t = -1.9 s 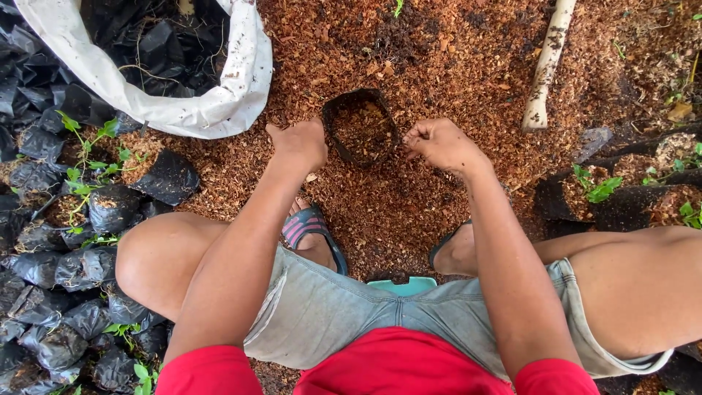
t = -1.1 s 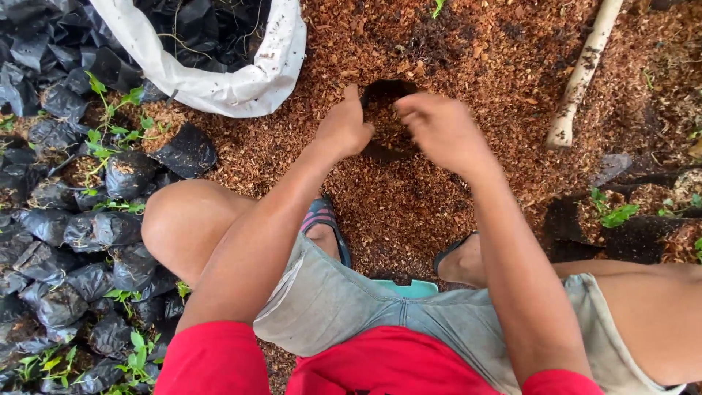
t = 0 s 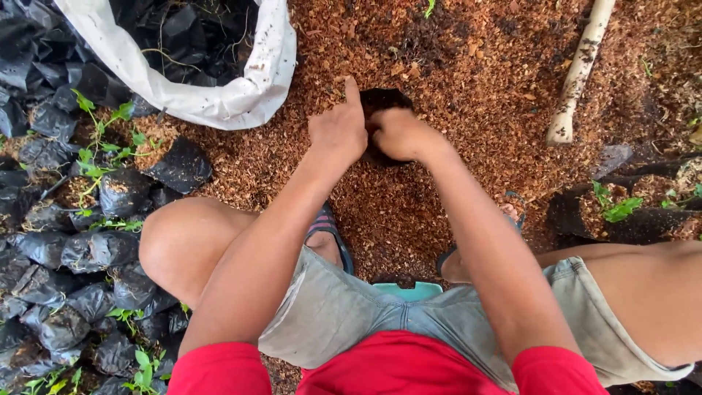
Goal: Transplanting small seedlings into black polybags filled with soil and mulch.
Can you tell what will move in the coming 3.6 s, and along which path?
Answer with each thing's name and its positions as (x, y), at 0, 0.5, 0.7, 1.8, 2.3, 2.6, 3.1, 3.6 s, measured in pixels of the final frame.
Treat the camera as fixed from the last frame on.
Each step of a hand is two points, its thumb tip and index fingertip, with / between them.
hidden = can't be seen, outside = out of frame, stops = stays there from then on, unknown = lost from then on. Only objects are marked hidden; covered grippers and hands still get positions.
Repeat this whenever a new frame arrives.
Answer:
left hand: (358, 119)/(345, 74) (362, 124)/(347, 79) (365, 123)/(345, 80) (341, 126)/(347, 76) (561, 242)/(563, 243) unknown
right hand: (385, 135)/(373, 137) (425, 159)/(431, 135) (436, 174)/(438, 158) (400, 146)/(401, 143) (583, 98)/(587, 67) (594, 110)/(588, 82) (605, 115)/(591, 90) (547, 112)/(521, 95)

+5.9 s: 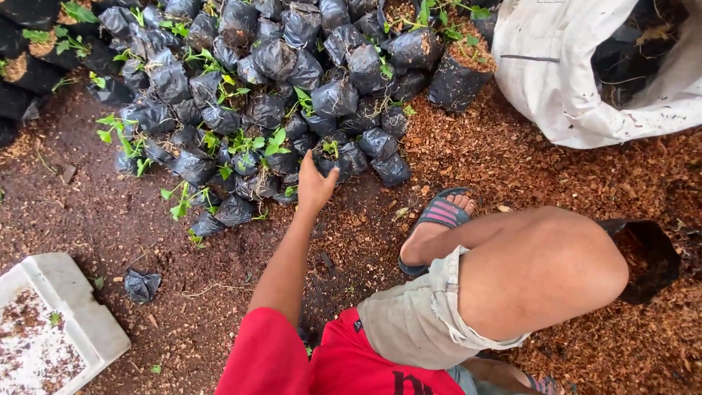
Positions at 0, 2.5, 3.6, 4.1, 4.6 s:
broad-leaved seedling with root ball: hidden (181, 104) outside outside outside
small black plastic seedling bag: hidden (193, 126) outside outside outside
small sprout in black bag: (331, 159) (335, 198) hidden hidden hidden
left hand: (332, 168)/(308, 152) (215, 127)/(210, 130) outside outside outside

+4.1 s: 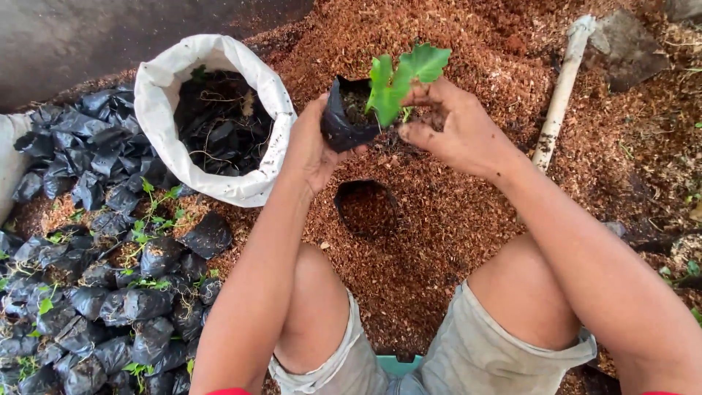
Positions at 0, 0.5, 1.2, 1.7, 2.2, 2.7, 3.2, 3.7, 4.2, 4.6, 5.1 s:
large black polybag with soil mix: (366, 208) (366, 208) (366, 208) (366, 208) (366, 208) (366, 208) (366, 208) (365, 188) (369, 188) stops
broad-leaved seedling with root ball: (375, 106) (385, 104) (424, 77) (423, 80) (483, 50) (475, 123) (378, 158) (357, 175) (359, 176) (366, 183) (363, 179)
small black plastic seedling bag: (350, 116) (349, 108) (385, 86) (388, 96) (280, 92) hidden hidden hidden hidden hidden hidden
left hand: (328, 94)/(345, 98) (333, 107)/(313, 89) (321, 115)/(293, 65) (349, 117)/(348, 116) (247, 118)/(251, 119) (185, 69)/(212, 97) (315, 129)/(310, 124) (329, 182)/(326, 175) (353, 193)/(343, 174) (356, 196)/(347, 174) (360, 192)/(350, 175)
right hand: (402, 136)/(399, 109) (375, 108)/(387, 102) (419, 78)/(420, 89) (419, 77)/(418, 91) (491, 47)/(494, 41) (487, 132)/(483, 122) (385, 160)/(383, 144) (363, 178)/(364, 164) (364, 182)/(372, 147) (372, 188)/(375, 179) (414, 173)/(418, 158)

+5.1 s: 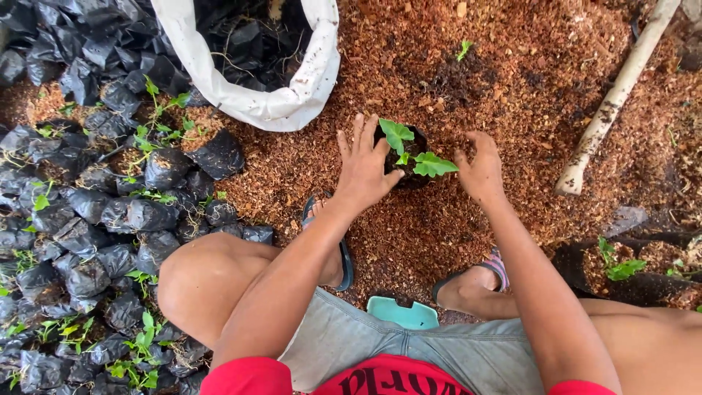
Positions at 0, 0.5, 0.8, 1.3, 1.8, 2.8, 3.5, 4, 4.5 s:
broad-leaved seedling with root ball: (405, 157) (401, 156) (398, 163) (387, 162) (386, 163) (397, 171) (395, 174) (388, 173) (388, 159)
left hand: (398, 172)/(389, 148) (412, 154)/(396, 153) (397, 169)/(392, 153) (393, 164)/(391, 163) (391, 161)/(393, 162) (402, 176)/(398, 173) (401, 180)/(396, 171) (395, 178)/(387, 171) (395, 169)/(388, 175)
right hand: (460, 152)/(467, 134) (433, 195)/(448, 175) (431, 224)/(434, 188) (452, 159)/(449, 140) (413, 141)/(404, 132) (462, 134)/(468, 122) (466, 196)/(483, 185) (443, 210)/(460, 195) (423, 178)/(426, 140)

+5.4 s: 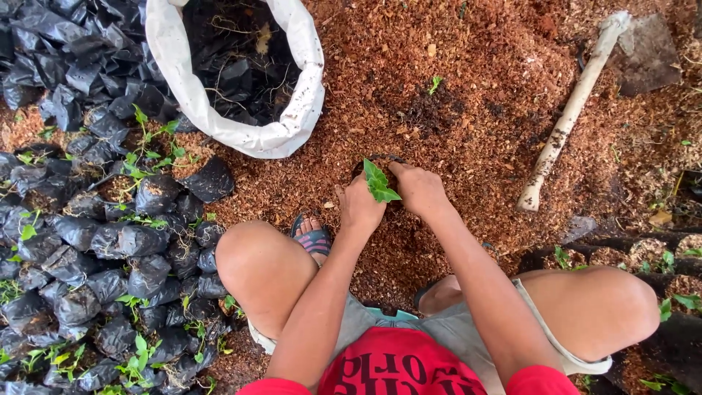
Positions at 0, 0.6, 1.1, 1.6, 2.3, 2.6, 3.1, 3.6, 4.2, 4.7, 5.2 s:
large black polybag with soil mix: (383, 183) (385, 185) (382, 182) (384, 183) (382, 179) (392, 181) (403, 178) (393, 186) (389, 182) (378, 178) (376, 178)
broad-leaved seedling with root ball: (378, 183) (383, 187) (380, 189) (382, 187) (376, 180) (387, 176) (389, 172) (376, 191) (385, 191) (377, 181) (366, 182)
left hand: (381, 190)/(377, 185) (385, 188)/(377, 176) (372, 198)/(362, 184) (372, 197)/(366, 176) (365, 189)/(348, 185) (365, 172)/(361, 171) (371, 161)/(365, 160) (360, 176)/(350, 158) (387, 198)/(373, 175) (379, 175)/(356, 159) (360, 171)/(334, 158)
right hand: (408, 183)/(394, 168) (396, 209)/(400, 208) (392, 191)/(399, 180) (391, 190)/(391, 172) (404, 179)/(412, 179) (410, 199)/(418, 206) (432, 202)/(422, 213) (434, 203)/(432, 198) (395, 227)/(413, 194) (415, 200)/(420, 189) (395, 192)/(399, 164)

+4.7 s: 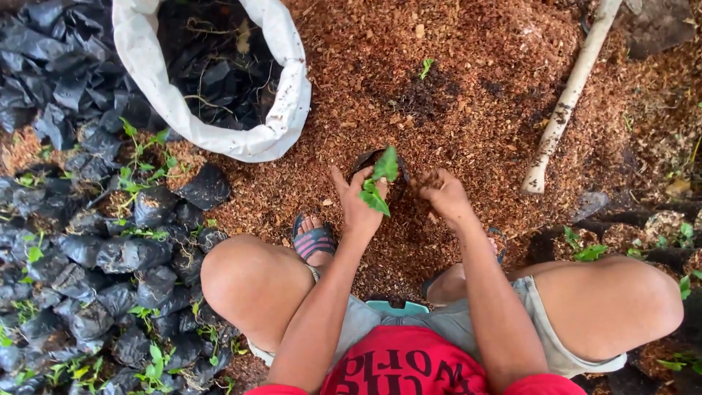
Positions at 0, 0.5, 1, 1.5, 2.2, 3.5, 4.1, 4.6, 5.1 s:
left hand: (380, 175)/(355, 160) (359, 173)/(333, 160) (365, 172)/(342, 165) (366, 172)/(344, 165) (376, 199)/(340, 168) (376, 176)/(362, 164) (394, 175)/(344, 151) (387, 177)/(346, 149) (388, 173)/(348, 147)
right hand: (421, 193)/(424, 182) (398, 193)/(399, 164) (401, 187)/(400, 181) (404, 190)/(400, 179) (408, 185)/(410, 178) (404, 192)/(396, 196) (422, 206)/(444, 204) (430, 202)/(444, 191) (411, 167)/(397, 144)

